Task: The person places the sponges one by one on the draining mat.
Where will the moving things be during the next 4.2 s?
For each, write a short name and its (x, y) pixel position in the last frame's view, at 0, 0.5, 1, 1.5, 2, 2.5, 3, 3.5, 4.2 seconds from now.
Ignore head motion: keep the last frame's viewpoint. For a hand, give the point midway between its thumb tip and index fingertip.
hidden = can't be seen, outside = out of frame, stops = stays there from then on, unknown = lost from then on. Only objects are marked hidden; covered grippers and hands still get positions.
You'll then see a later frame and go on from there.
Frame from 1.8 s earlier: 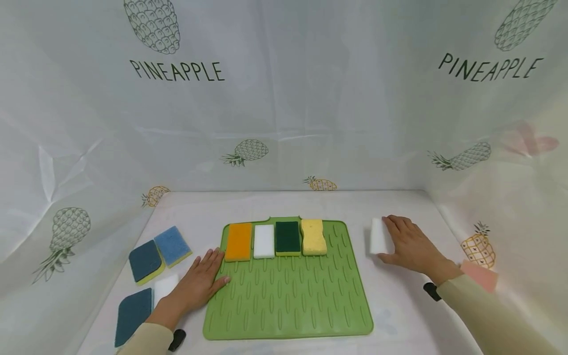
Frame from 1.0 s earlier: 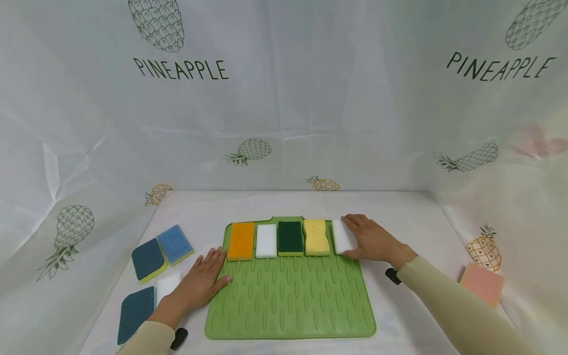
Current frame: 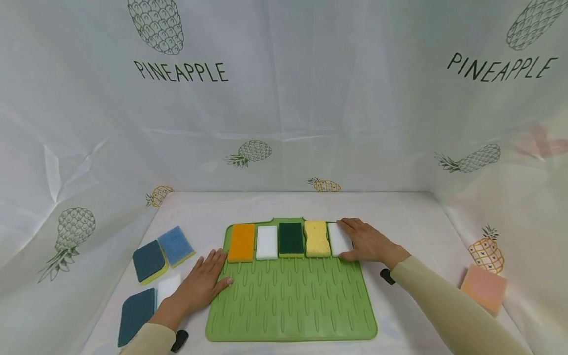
pink sponge: (484, 287) (484, 287) (484, 287) (484, 287) (484, 287) (472, 286) (474, 287) (471, 286) (445, 262)
right hand: (342, 240) (341, 241) (346, 241) (380, 248) (435, 261) (487, 282) (488, 290) (497, 297) (463, 268)

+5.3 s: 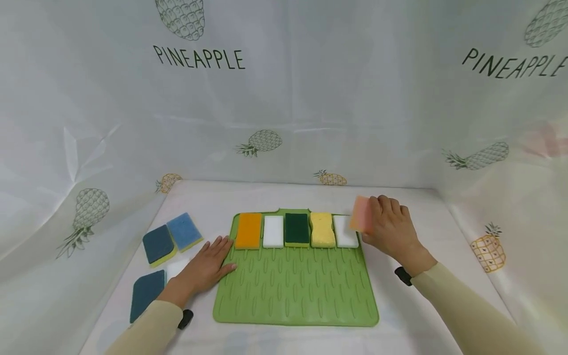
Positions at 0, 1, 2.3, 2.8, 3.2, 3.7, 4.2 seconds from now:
pink sponge: (362, 215) (279, 242) (238, 282) stops
right hand: (373, 218) (285, 245) (242, 287) (241, 287) (242, 286) (275, 267) (370, 244)

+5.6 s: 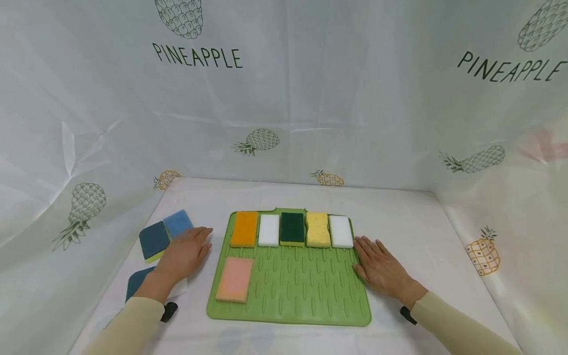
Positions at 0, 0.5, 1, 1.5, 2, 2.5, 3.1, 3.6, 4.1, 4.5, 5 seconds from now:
light blue and yellow sponge: (178, 223) (178, 223) (183, 227) (183, 227) (182, 225) (183, 225) (210, 221) (249, 243) (270, 278) (266, 280) (263, 279)
left hand: (208, 240) (180, 230) (177, 232) (174, 228) (174, 230) (174, 231) (203, 227) (246, 246) (271, 279) (267, 283) (264, 282)

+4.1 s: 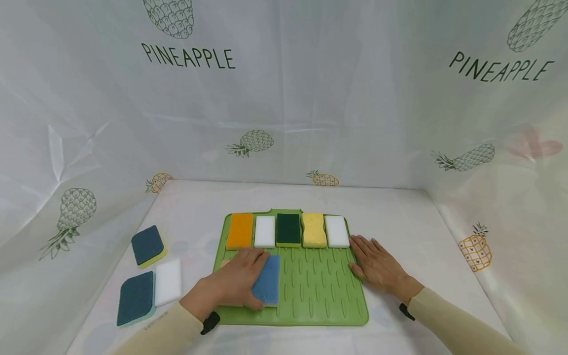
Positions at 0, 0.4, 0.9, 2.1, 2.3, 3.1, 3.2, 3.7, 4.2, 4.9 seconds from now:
left hand: (268, 281) (264, 285) (261, 284) (260, 285) (260, 285) (225, 244) (211, 239) (153, 239) (139, 248) (139, 248)

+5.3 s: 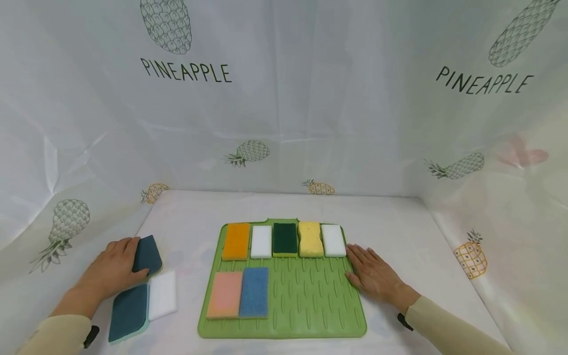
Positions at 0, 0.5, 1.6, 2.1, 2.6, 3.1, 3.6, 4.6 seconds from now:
dark blue and yellow sponge: (146, 255) (149, 251) (194, 231) (234, 237) (256, 243) (270, 255) (285, 276) (285, 291)
left hand: (138, 259) (142, 257) (190, 236) (232, 241) (254, 248) (270, 259) (286, 279) (289, 295)

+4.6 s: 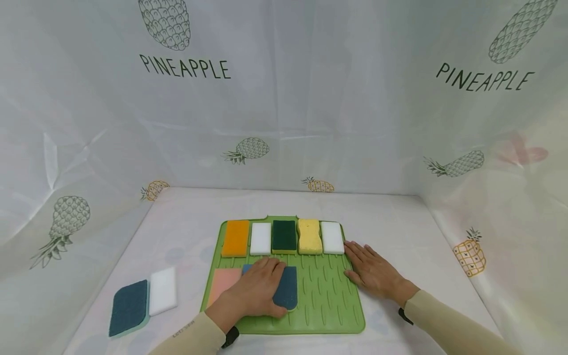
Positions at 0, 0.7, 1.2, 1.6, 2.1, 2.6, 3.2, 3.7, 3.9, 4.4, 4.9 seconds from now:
white sponge: (162, 290) (162, 290) (162, 290) (162, 290) (162, 290) (162, 290) (162, 289) (162, 288) (162, 288) (168, 266) (206, 239)
left hand: (288, 292) (286, 293) (286, 292) (274, 275) (202, 270) (169, 286) (158, 292) (160, 294) (160, 296) (164, 271) (201, 243)

